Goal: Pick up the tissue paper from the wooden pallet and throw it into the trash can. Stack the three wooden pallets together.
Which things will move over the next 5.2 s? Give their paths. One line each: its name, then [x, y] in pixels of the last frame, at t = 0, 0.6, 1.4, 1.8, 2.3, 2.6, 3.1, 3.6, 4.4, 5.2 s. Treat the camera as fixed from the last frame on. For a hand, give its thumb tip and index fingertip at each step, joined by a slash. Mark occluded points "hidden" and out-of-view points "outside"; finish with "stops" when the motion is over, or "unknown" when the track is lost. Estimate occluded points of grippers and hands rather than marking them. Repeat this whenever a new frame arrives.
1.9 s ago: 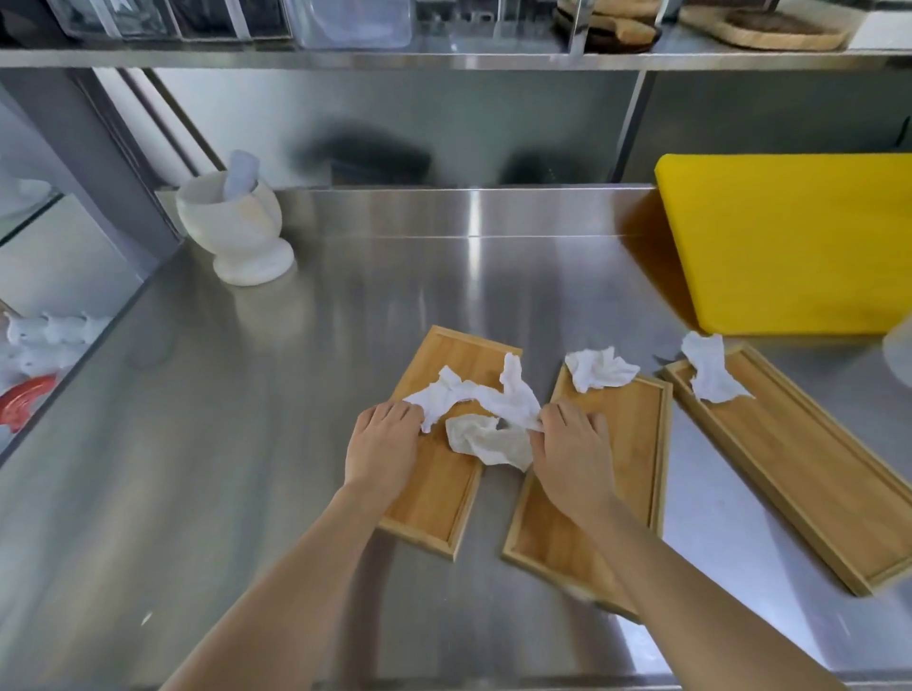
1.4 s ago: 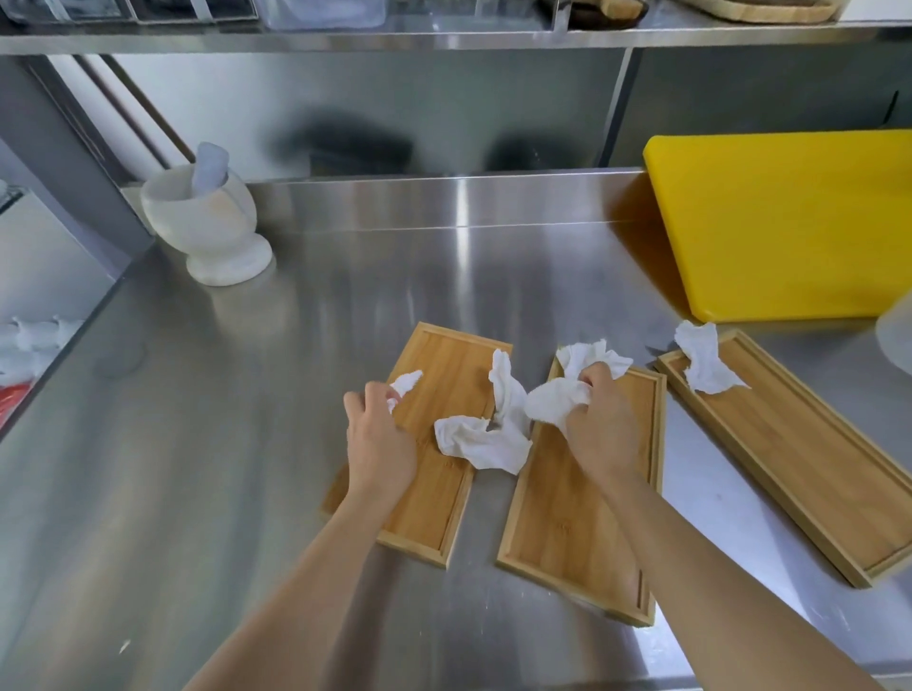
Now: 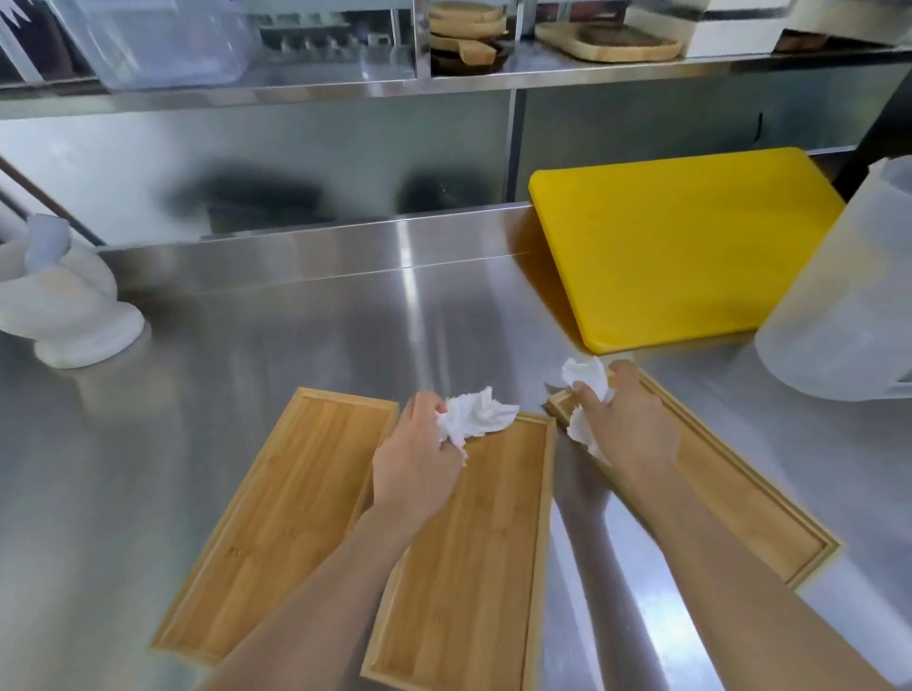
crumpled white tissue paper: [470, 417] [504, 420] [721, 615] outside outside outside outside outside hidden hidden
crumpled white tissue paper: [586, 388] [631, 406] outside outside outside outside outside outside hidden hidden
left hand: [445, 438]/[447, 414] [497, 426]/[489, 418] [741, 626]/[739, 631] outside outside outside outside outside [772, 643]/[699, 534] [701, 539]/[676, 518]
right hand: [581, 378]/[612, 368] [619, 415]/[625, 424] outside outside outside outside outside outside [825, 569]/[845, 512] [798, 531]/[792, 535]

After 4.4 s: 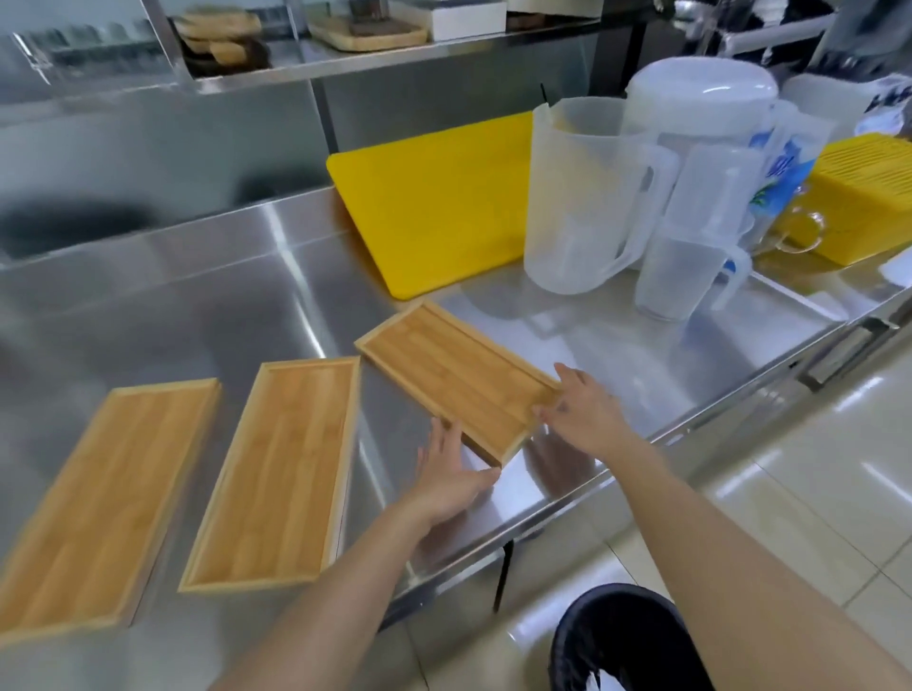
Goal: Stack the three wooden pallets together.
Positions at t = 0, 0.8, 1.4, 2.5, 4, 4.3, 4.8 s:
rectangular wooden tray: [459, 378] [467, 368] [376, 377] [266, 469] [248, 471] stops
left hand: [502, 463]/[461, 409] [451, 408]/[446, 403] [318, 423]/[338, 444] [180, 535]/[199, 524] [27, 567]/outside [15, 592]/[10, 579] outside
right hand: [536, 404]/[554, 363] [520, 384]/[524, 390] [432, 401]/[442, 423] [311, 512]/[329, 520] [95, 580]/[133, 539] outside/[104, 538] [134, 518]/[128, 546]

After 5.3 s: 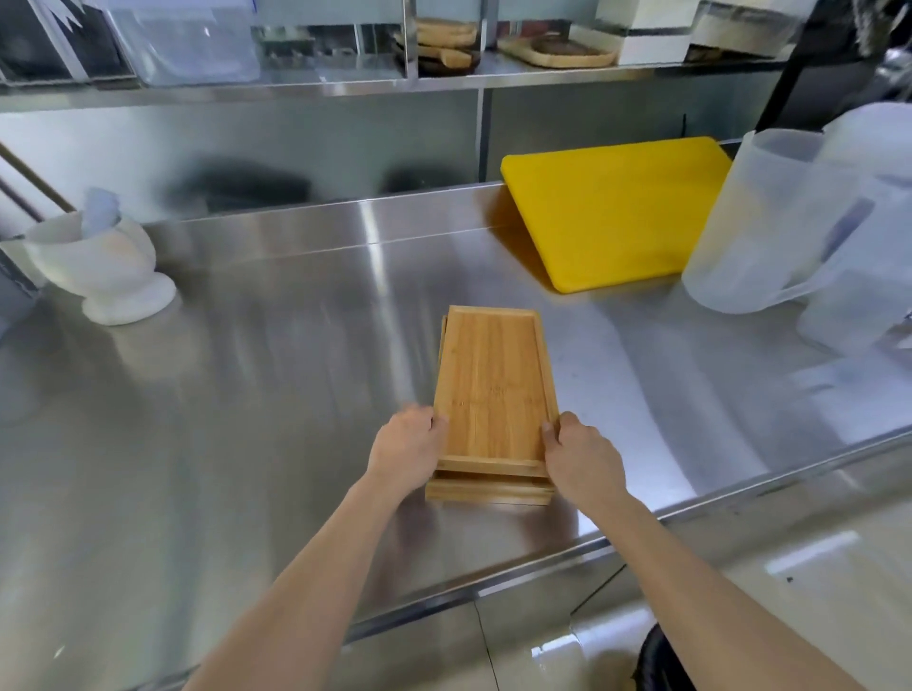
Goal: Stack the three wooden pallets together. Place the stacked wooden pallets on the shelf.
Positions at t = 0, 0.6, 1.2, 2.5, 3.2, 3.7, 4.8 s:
rectangular wooden tray: [490, 486] [490, 486] [492, 487] [490, 486] [493, 487] [499, 502] [433, 284]
rectangular wooden tray: [489, 499] [489, 499] [489, 499] [485, 496] [487, 494] [491, 508] [417, 270]
rectangular wooden tray: [493, 386] [487, 388] [487, 388] [487, 389] [490, 392] [492, 403] [429, 216]
left hand: [438, 409]/[430, 442] [451, 421]/[438, 416] [449, 481]/[446, 470] [445, 484]/[439, 461] [439, 414]/[431, 431] [457, 447]/[452, 454] [379, 224]/[392, 249]
right hand: [548, 416]/[554, 438] [530, 427]/[547, 416] [540, 480]/[538, 466] [531, 489]/[536, 465] [527, 428]/[525, 431] [552, 436]/[537, 439] [485, 228]/[480, 250]

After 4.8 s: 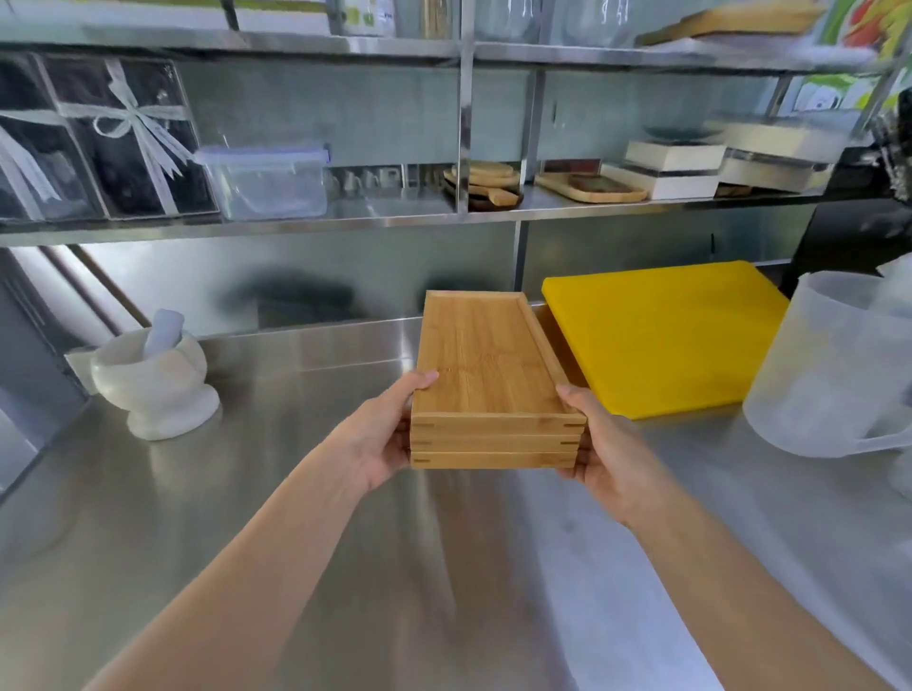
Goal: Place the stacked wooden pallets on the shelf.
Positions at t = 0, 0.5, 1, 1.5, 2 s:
rectangular wooden tray: [496, 443] [431, 238] [401, 230] [388, 221] [389, 204]
rectangular wooden tray: [496, 460] [431, 247] [402, 236] [389, 227] [390, 211]
rectangular wooden tray: [486, 359] [421, 185] [393, 193] [384, 188] [386, 178]
left hand: [442, 377]/[450, 396] [392, 186]/[393, 214] [368, 193]/[369, 212] [357, 232]/[361, 220] [357, 207]/[354, 209]
right hand: [554, 387]/[546, 407] [465, 198]/[463, 220] [425, 200]/[426, 216] [420, 228]/[415, 220] [416, 207]/[417, 219]

